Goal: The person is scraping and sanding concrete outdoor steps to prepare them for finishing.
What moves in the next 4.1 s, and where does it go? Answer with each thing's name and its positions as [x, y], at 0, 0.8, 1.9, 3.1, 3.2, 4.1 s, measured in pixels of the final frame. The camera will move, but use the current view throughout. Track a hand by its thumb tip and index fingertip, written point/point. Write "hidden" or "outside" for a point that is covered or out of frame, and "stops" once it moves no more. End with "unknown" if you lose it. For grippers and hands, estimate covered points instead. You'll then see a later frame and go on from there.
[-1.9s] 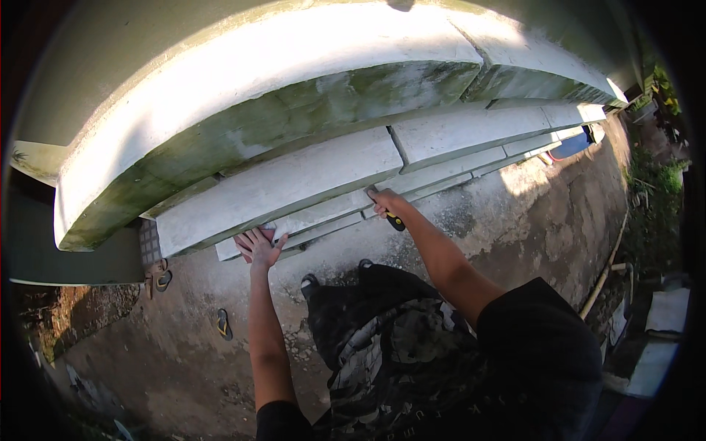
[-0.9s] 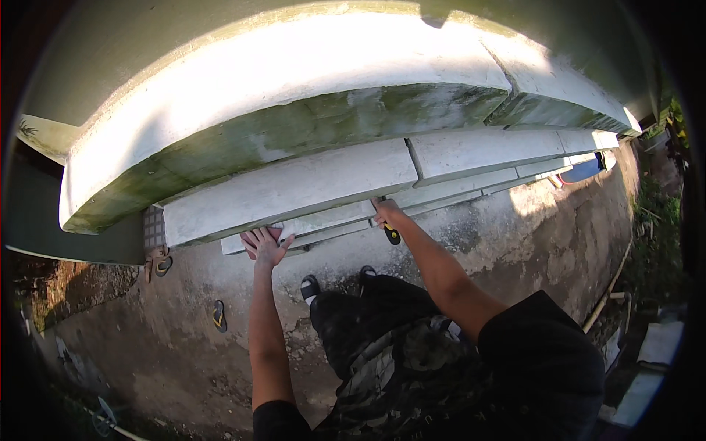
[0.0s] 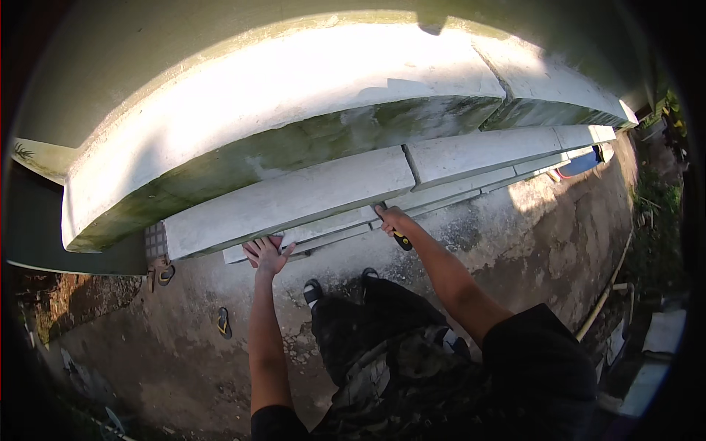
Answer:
metal scraper with black and yellow handle: [394, 227] [390, 228] [390, 233] [383, 229] [373, 234] [374, 240]
right hand: [375, 207]/[382, 223] [375, 204]/[381, 218] [377, 214]/[382, 224] [378, 220]/[379, 227] [371, 222]/[373, 229] [368, 235]/[372, 228]

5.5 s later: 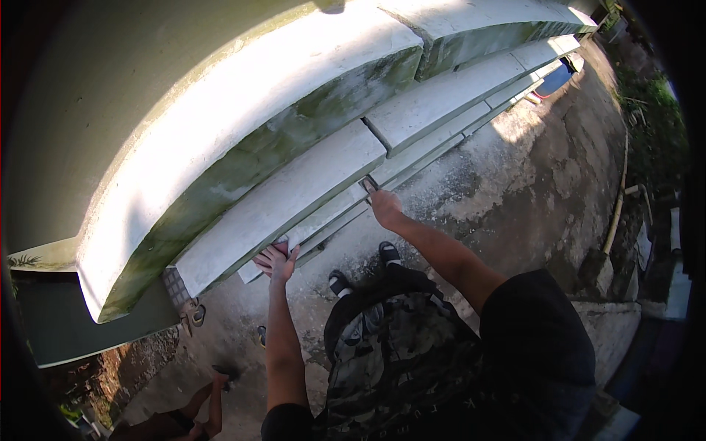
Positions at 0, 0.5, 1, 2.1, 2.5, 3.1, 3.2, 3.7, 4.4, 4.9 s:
metal scraper with black and yellow handle: [375, 196] [371, 201] [367, 207] [370, 211] [364, 204] [369, 205] [369, 204] [368, 205] [368, 201] [366, 198]
right hand: [377, 198]/[370, 185] [369, 204]/[370, 201] [365, 206]/[366, 203] [366, 214]/[365, 204] [361, 204]/[362, 199] [369, 213]/[365, 194] [367, 216]/[362, 198] [367, 216]/[361, 198] [364, 211]/[360, 193] [363, 204]/[361, 191]

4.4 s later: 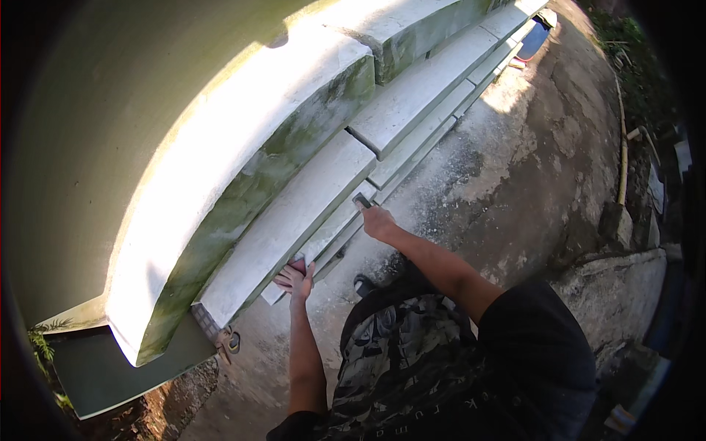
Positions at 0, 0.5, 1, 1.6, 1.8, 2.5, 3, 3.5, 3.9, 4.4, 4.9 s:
metal scraper with black and yellow handle: [368, 207] [367, 205] [368, 208] [364, 202] [365, 201] [367, 192] [370, 197] [373, 194] [372, 190] [365, 199] [363, 210]
right hand: [367, 218]/[359, 201] [364, 211]/[360, 199] [367, 218]/[362, 208] [360, 213]/[362, 212] [360, 211]/[361, 211] [362, 202]/[363, 202] [367, 206]/[365, 199] [373, 204]/[371, 199] [365, 200]/[365, 197] [362, 211]/[364, 209] [359, 216]/[360, 214]

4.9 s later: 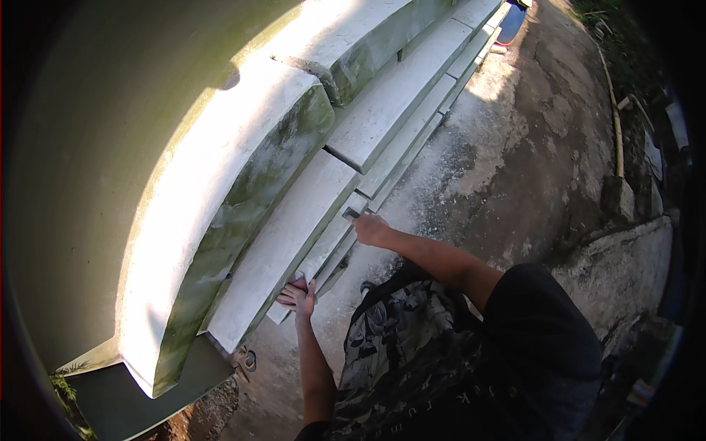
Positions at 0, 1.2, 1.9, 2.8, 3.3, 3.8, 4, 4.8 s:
metal scraper with black and yellow handle: [359, 219] [362, 213] [361, 209] [355, 205] stops
right hand: [355, 226]/[356, 223] [360, 223]/[356, 216] [358, 212]/[357, 208] [352, 210]/[353, 210] stops

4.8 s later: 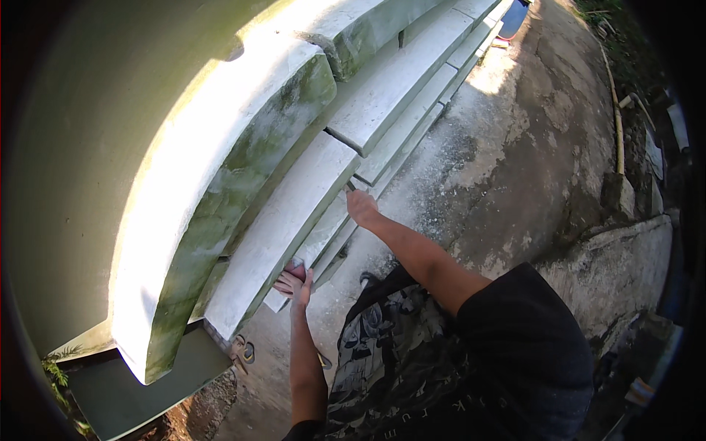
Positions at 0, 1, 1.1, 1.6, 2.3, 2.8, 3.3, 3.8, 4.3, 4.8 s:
metal scraper with black and yellow handle: [354, 193] [354, 191] [356, 193] [356, 201] [352, 205] [353, 202] [350, 202] [359, 207] [354, 204] [357, 199]
right hand: [351, 200]/[352, 202] [352, 199]/[351, 198] [352, 201]/[352, 200] [351, 206]/[353, 209] [351, 210]/[352, 211] [350, 210]/[352, 211] [348, 212]/[349, 212] [357, 214]/[357, 213] [353, 212]/[352, 208] [354, 203]/[357, 205]

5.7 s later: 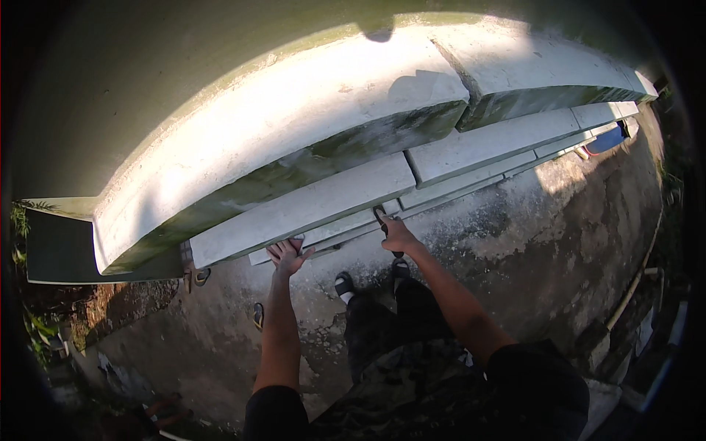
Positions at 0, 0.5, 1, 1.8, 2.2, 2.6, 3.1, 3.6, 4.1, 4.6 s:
metal scraper with black and yellow handle: [387, 229] [382, 218] [396, 208] [388, 213] [384, 215] [382, 218] [379, 218] [378, 214] [387, 215] [384, 252]
right hand: [385, 239]/[380, 211] [382, 232]/[377, 207] [378, 222]/[377, 200] [385, 225]/[385, 203] [382, 226]/[382, 203] [377, 230]/[378, 207] [379, 225]/[378, 208] [379, 224]/[379, 204] [384, 228]/[383, 203] [374, 257]/[385, 240]

